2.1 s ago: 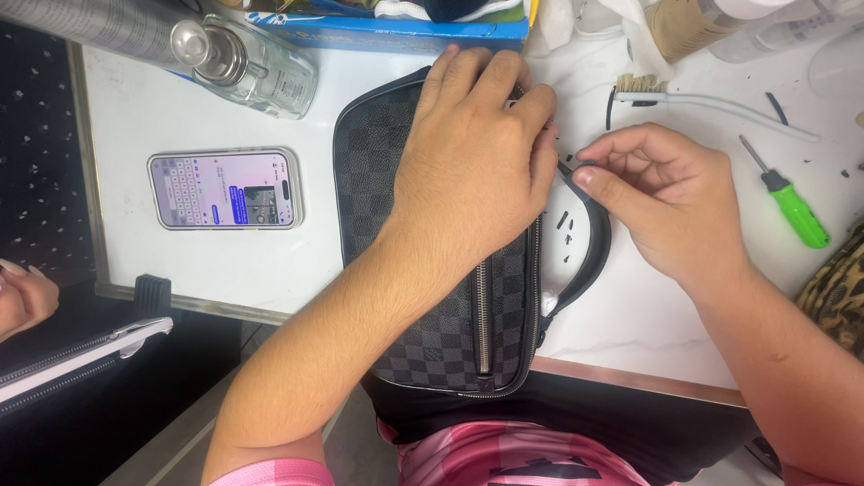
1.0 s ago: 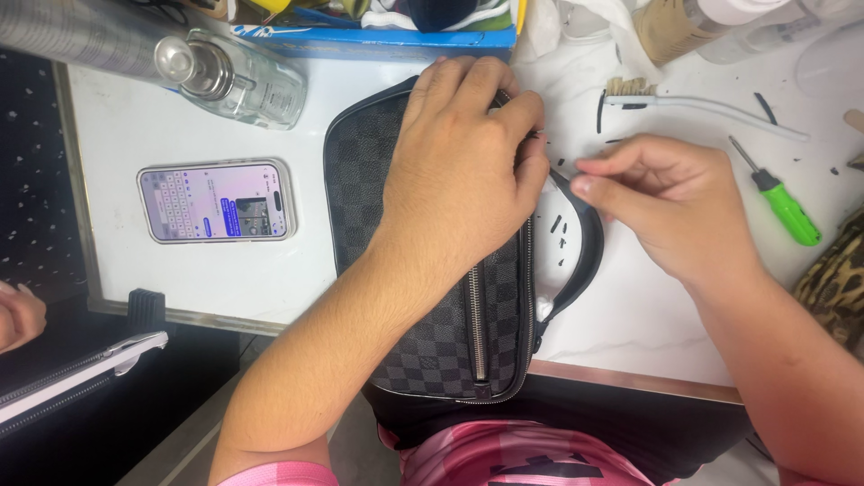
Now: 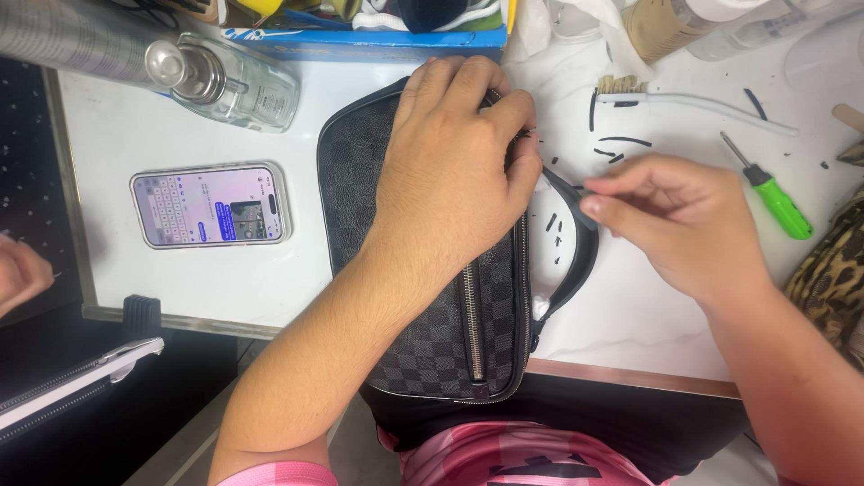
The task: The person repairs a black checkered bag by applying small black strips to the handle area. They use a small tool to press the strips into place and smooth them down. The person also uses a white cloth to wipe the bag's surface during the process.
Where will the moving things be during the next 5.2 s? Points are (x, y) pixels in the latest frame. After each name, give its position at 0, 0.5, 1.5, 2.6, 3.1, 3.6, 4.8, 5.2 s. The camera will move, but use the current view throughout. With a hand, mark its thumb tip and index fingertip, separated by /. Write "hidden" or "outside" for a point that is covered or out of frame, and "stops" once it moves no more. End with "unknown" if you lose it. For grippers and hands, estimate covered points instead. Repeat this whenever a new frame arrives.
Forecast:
small dark sanding pad: (581, 193) (580, 191) (587, 198) (555, 171) (591, 268) (567, 313) (561, 308) (579, 287)
right hand: (593, 206)/(588, 193) (590, 203)/(586, 187) (593, 203)/(591, 191) (570, 181)/(571, 168) (606, 271)/(620, 250) (578, 313)/(590, 308) (566, 312)/(571, 298) (581, 293)/(591, 281)

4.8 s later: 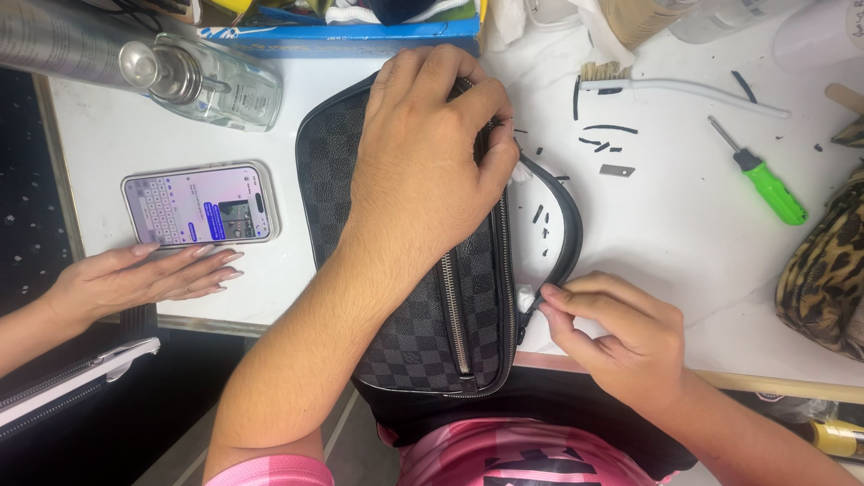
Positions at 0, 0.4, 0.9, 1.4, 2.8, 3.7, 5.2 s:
small dark sanding pad: (543, 296) (560, 275) (555, 278) (549, 287) (643, 220) (644, 220) (658, 196)
left hand: (500, 131)/(494, 119) (497, 129)/(494, 120) (495, 129)/(493, 120) (496, 126)/(493, 117) (526, 279)/(515, 261) (521, 298)/(529, 262) (581, 265)/(569, 242)
right hand: (548, 300)/(552, 285) (562, 280)/(571, 267) (557, 285)/(561, 276) (556, 298)/(557, 280) (653, 221)/(667, 209) (653, 224)/(666, 218) (649, 218)/(664, 210)

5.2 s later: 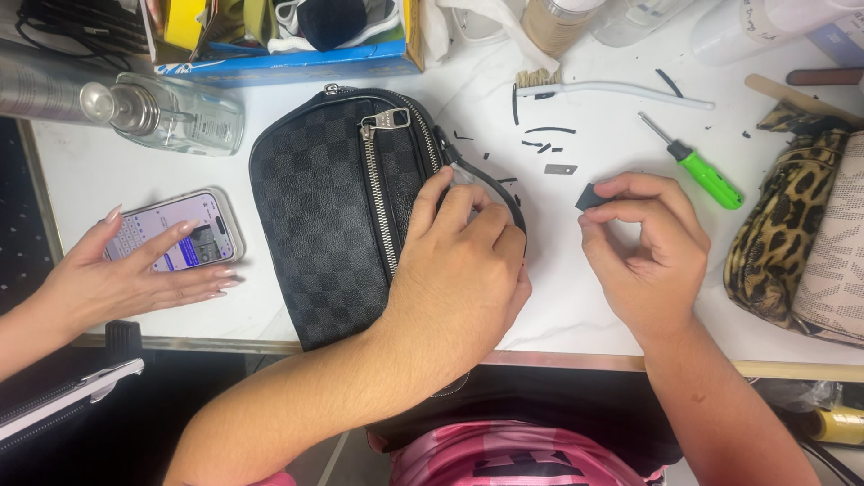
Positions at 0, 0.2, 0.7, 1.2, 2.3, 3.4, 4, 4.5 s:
small dark sanding pad: (590, 198) (591, 201) (584, 211) (573, 233) (505, 282) (523, 263) (506, 286) hidden
left hand: (515, 267)/(503, 247) (510, 229)/(494, 216) (587, 127)/(573, 123) (559, 200)/(549, 195) (516, 225)/(514, 217) stops
right hand: (587, 219)/(594, 211) (588, 222)/(598, 211) (585, 227)/(592, 219) (572, 245)/(584, 238) (518, 296)/(512, 287) (531, 270)/(531, 272) (506, 309)/(507, 305) (501, 314)/(504, 308)

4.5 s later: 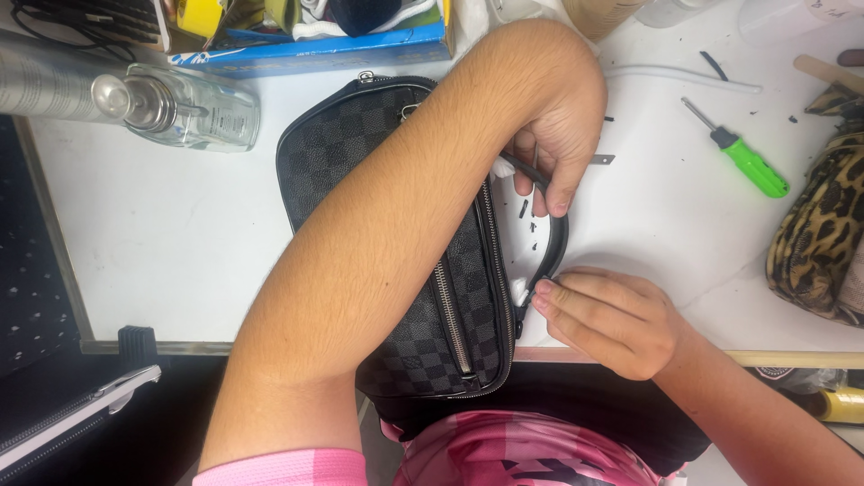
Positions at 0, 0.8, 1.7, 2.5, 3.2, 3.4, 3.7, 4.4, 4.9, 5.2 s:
black checkered bag: (398, 236) (404, 237) (399, 235) (401, 241) (397, 236) (397, 236) (396, 240) (434, 201) (441, 213) (445, 214)
small dark sanding pad: hidden hidden hidden (568, 211) (640, 204) (644, 205) (642, 206) (607, 272) (601, 270) (607, 252)
left hand: (552, 218)/(542, 206) (555, 223)/(542, 214) (553, 217)/(546, 208) (603, 166)/(564, 190) (613, 125)/(603, 102) unknown
right hand: (545, 306)/(551, 298) (557, 299)/(557, 284) (547, 312)/(548, 305) (581, 227)/(581, 226) (639, 212)/(646, 205) (646, 213)/(651, 201) (638, 216)/(647, 203) (610, 283)/(620, 274) (603, 279)/(610, 271) (611, 260)/(610, 251)

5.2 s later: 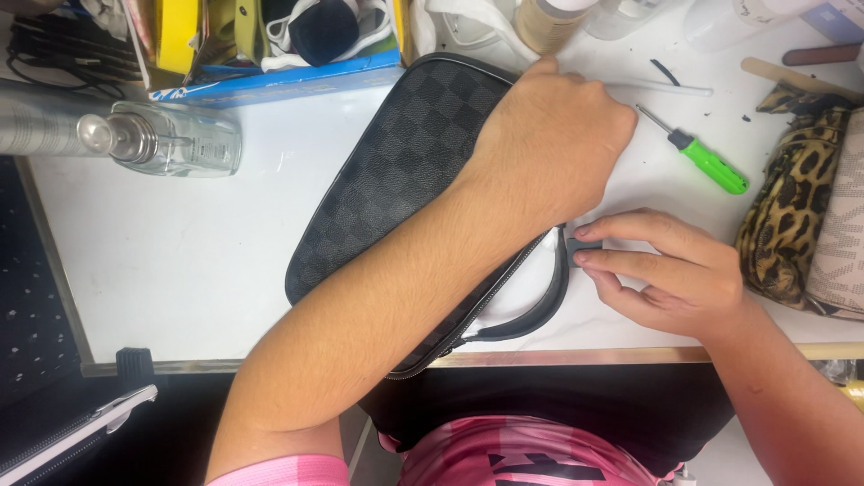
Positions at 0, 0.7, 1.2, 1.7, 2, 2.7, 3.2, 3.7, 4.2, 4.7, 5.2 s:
small dark sanding pad: (582, 250) (566, 249) (564, 268) (561, 250) (561, 274) hidden hidden hidden (571, 257) (569, 273) (560, 236)
left hand: (586, 149)/(589, 143) (580, 148)/(586, 138) (580, 147)/(586, 136) (577, 145)/(586, 133) (577, 142)/(586, 130) (577, 134)/(583, 121) (573, 134)/(582, 119) stops
right hand: (588, 257)/(583, 248) (575, 254)/(580, 251) (566, 264)/(575, 262) (569, 258)/(574, 257) (569, 277)/(576, 276) (568, 304)/(571, 295) (559, 300)/(564, 301) (558, 300)/(565, 303) (582, 268)/(584, 265) (572, 286)/(577, 283) (582, 249)/(573, 243)

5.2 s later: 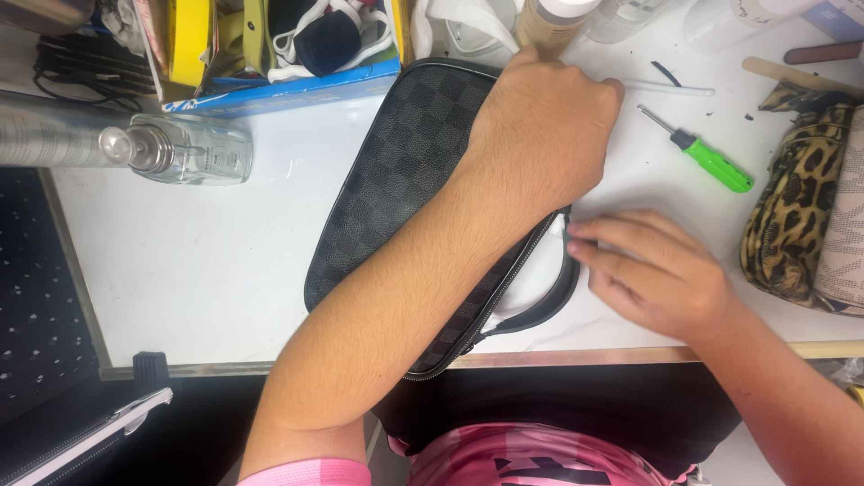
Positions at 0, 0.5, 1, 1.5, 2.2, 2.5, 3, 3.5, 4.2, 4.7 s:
black checkered bag: (436, 220) (437, 218) (437, 218) (445, 221) (430, 232) (435, 238) stops
small dark sanding pad: (570, 239) (574, 230) (580, 238) (582, 251) (566, 218) (581, 226) (571, 278) (566, 287) (575, 282) (572, 289)
left hand: (579, 132)/(586, 118) (578, 129)/(587, 112) (582, 130)/(590, 113) (594, 126)/(592, 114) (538, 119)/(540, 108) (515, 89)/(504, 71) (505, 92)/(490, 72) stops
right hand: (592, 253)/(582, 246) (600, 243)/(588, 238) (598, 249)/(595, 246) (595, 260)/(592, 260) (590, 232)/(574, 224) (605, 240)/(585, 234) (583, 283)/(578, 279) (576, 291)/(579, 288) (579, 293)/(577, 290) (577, 299)/(574, 295)

